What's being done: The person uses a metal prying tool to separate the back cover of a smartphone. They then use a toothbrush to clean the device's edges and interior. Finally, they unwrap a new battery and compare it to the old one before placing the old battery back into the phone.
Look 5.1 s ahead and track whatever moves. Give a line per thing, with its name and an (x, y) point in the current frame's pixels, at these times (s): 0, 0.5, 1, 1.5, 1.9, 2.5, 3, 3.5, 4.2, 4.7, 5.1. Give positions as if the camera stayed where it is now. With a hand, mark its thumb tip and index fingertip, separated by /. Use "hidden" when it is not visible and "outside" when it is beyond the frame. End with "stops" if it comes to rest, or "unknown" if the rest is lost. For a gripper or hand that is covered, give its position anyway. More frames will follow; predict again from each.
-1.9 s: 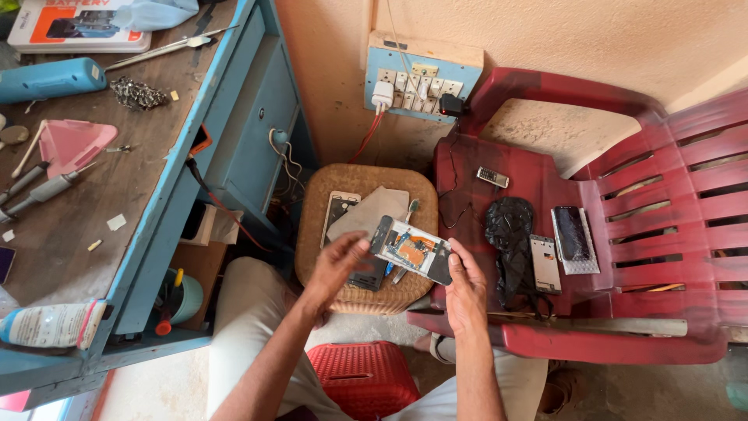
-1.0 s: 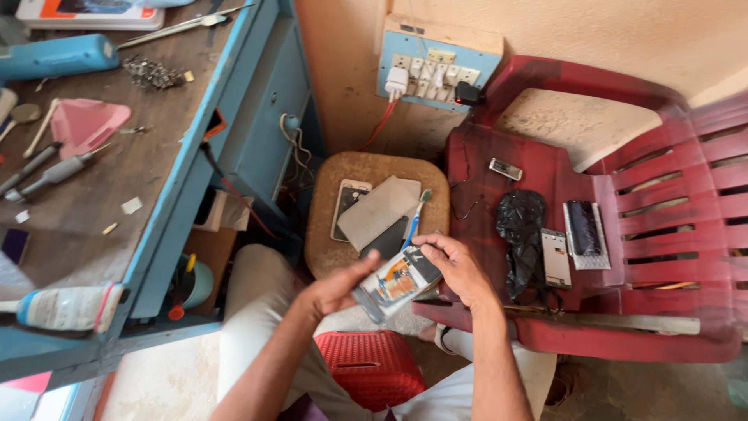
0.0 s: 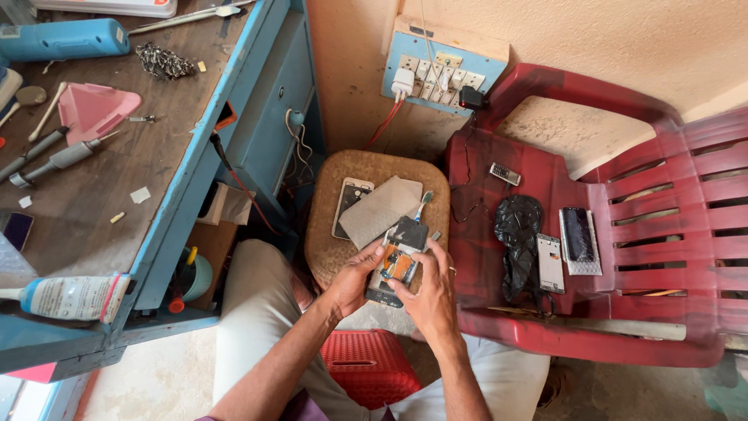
opened smartphone chassis with orange ribbon: (396, 264) (396, 264) (396, 261) (395, 261) (394, 259) (367, 236) (373, 238) stops
small circuit board with copper shield: (402, 268) (403, 268) (406, 258) (422, 257) (421, 256) (398, 234) (394, 227) stops
small black plastic cover plate: (409, 234) (409, 234) (408, 230) (407, 230) (405, 228) (373, 203) (379, 207) (381, 208) (377, 206) (378, 210) (381, 212)
left hand: (381, 247)/(398, 237) (381, 250)/(398, 241) (382, 248)/(397, 238) (385, 250)/(398, 242) (388, 259)/(395, 242) (350, 229)/(360, 217) (354, 231)/(367, 219) (357, 234)/(371, 220) (353, 231)/(365, 216) (353, 233)/(366, 221) (357, 235)/(366, 223)
right hand: (391, 282)/(413, 254) (391, 284)/(415, 253) (403, 273)/(415, 250) (432, 262)/(424, 260) (439, 261)/(432, 271) (415, 238)/(409, 240) (410, 244)/(411, 239) (369, 260)/(374, 253) (370, 263)/(377, 260) (367, 273)/(374, 268) (371, 272)/(376, 272)

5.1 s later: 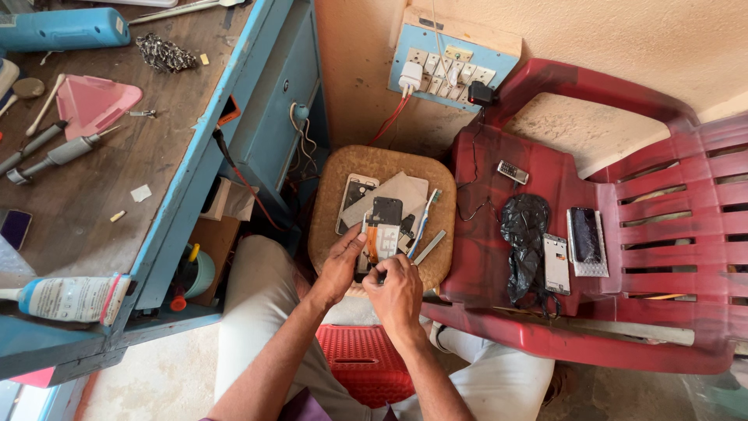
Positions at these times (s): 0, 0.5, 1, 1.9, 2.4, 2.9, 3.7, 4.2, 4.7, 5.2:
opened smartphone chassis with orange ribbon: (380, 239) (379, 238) (379, 239) (397, 261) (397, 271) (395, 274) (393, 274) (393, 274) (393, 269) (407, 272)
small black plastic cover plate: (387, 210) (383, 207) (384, 208) (412, 230) (417, 242) (416, 245) (467, 241) (463, 256) (441, 254) (453, 259)
left hand: (362, 234)/(371, 221) (359, 232)/(370, 220) (360, 233)/(371, 219) (381, 249)/(396, 240) (386, 257)/(399, 250) (387, 259)/(399, 253) (382, 250)/(399, 253) (380, 249)/(397, 250) (378, 247)/(397, 248) (386, 303)/(397, 276)
right hand: (376, 272)/(381, 273) (375, 270)/(380, 270) (377, 269)/(383, 270) (421, 241)/(434, 224) (406, 254)/(427, 224) (407, 256)/(425, 225) (474, 241)/(469, 222) (474, 242)/(452, 234) (423, 250)/(422, 248) (439, 252)/(437, 241)

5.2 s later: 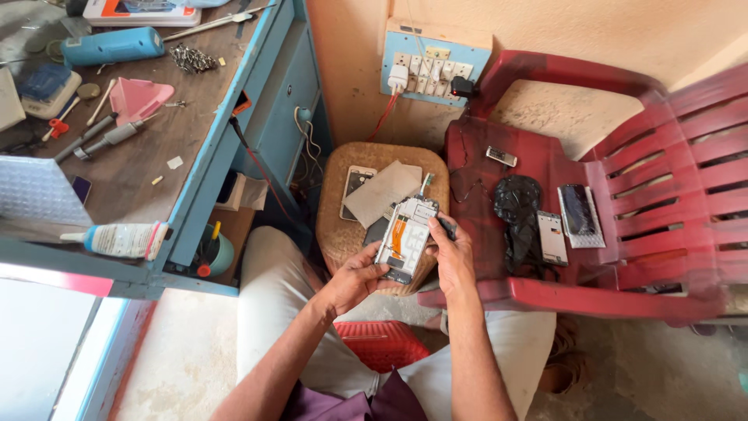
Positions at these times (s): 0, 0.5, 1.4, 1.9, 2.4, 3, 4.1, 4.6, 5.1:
opened smartphone chassis with orange ribbon: (406, 240) (402, 240) (391, 233) (361, 218) (379, 232) (369, 231) (375, 240) (364, 236) (356, 231)
small black plastic cover plate: (446, 227) (438, 231) (446, 236) (452, 243) (438, 249) (432, 234) (405, 234) (372, 238) (366, 234)
left hand: (387, 265)/(397, 243) (379, 263)/(393, 245) (377, 260)/(383, 239) (350, 250)/(352, 224) (365, 258)/(369, 233) (356, 256)/(360, 224) (356, 236)/(366, 233) (361, 241)/(360, 231) (354, 236)/(352, 225)
right hand: (433, 220)/(432, 213) (427, 224)/(424, 218) (433, 228)/(432, 222) (470, 223)/(442, 225) (440, 226)/(435, 221) (432, 234)/(437, 224) (416, 234)/(418, 225) (407, 236)/(413, 230) (390, 226)/(397, 202)

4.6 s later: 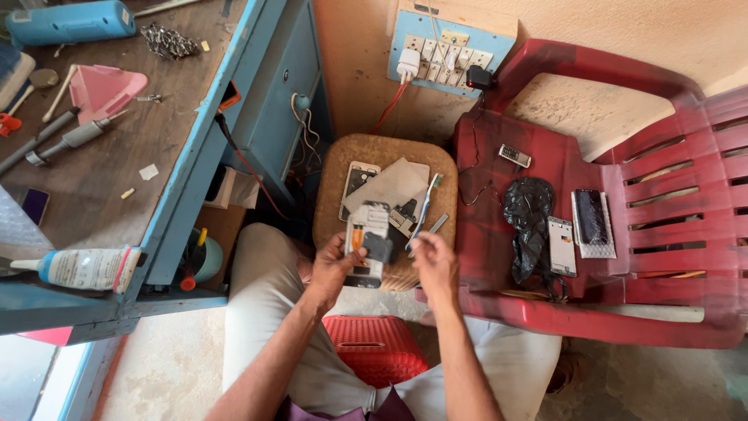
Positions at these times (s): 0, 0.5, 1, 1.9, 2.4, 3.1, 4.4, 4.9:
opened smartphone chassis with orange ribbon: (367, 244) (358, 239) (362, 239) (366, 243) (368, 244) (370, 245) (388, 265) (391, 268)
small circuit board with copper shield: (402, 216) (396, 213) (421, 222) (419, 234) (419, 234) (417, 235) (412, 234) (409, 236)
small black plastic cover plate: (376, 247) (369, 242) (372, 241) (375, 245) (378, 246) (379, 249) (398, 267) (400, 272)
left hand: (364, 250)/(362, 238) (356, 244)/(354, 231) (359, 245)/(356, 231) (363, 249)/(361, 235) (364, 249)/(363, 237) (366, 251)/(365, 238) (384, 267)/(385, 255) (387, 272)/(388, 259)
right hand: (414, 244)/(419, 237) (395, 231)/(403, 206) (411, 233)/(421, 206) (418, 250)/(433, 219) (417, 250)/(432, 220) (415, 251)/(430, 220) (411, 251)/(425, 222) (407, 251)/(419, 224)

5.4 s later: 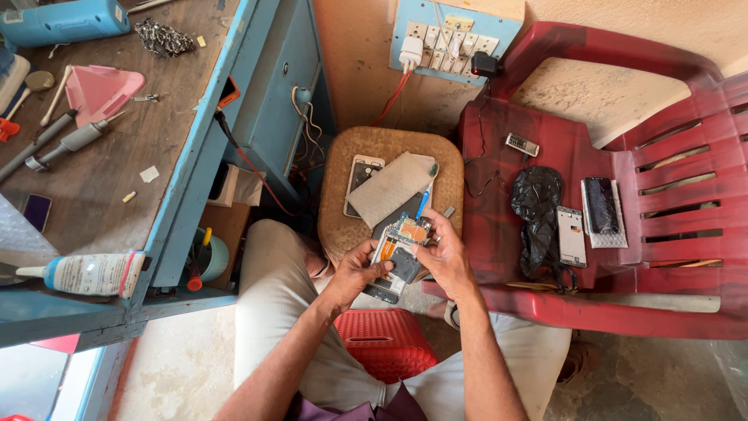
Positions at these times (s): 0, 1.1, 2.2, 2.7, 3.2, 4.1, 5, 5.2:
small circuit board with copper shield: (413, 230) (409, 230) (441, 222) (432, 223) (436, 219) (428, 222) stops
right hand: (413, 248)/(421, 210) (414, 242)/(421, 215) (454, 226)/(454, 221) (439, 227)/(444, 212) (449, 226)/(451, 219) (441, 229)/(442, 220) stops

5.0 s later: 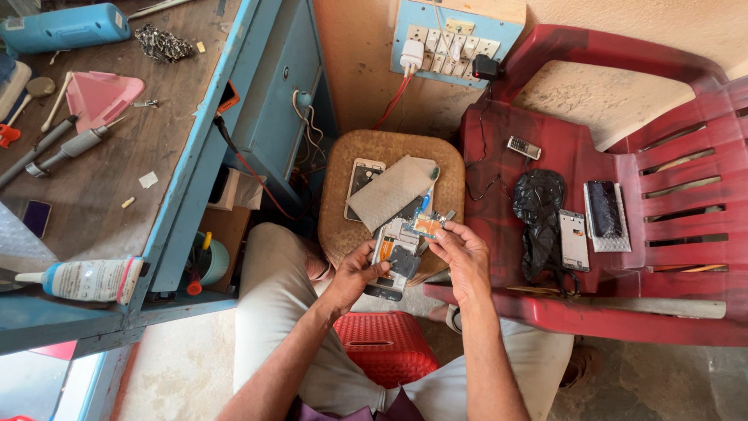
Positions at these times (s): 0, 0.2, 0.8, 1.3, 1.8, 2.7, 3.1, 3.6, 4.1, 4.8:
small circuit board with copper shield: (427, 226) (425, 226) (419, 227) (412, 229) (409, 233) (412, 235) stops
right hand: (440, 232)/(440, 225) (440, 233)/(440, 226) (435, 233)/(434, 229) (429, 233)/(429, 230) (421, 236)/(427, 226) (428, 232)/(427, 226) (433, 231)/(431, 227) (414, 252)/(422, 224) (421, 240)/(426, 218) (435, 234)/(430, 230)

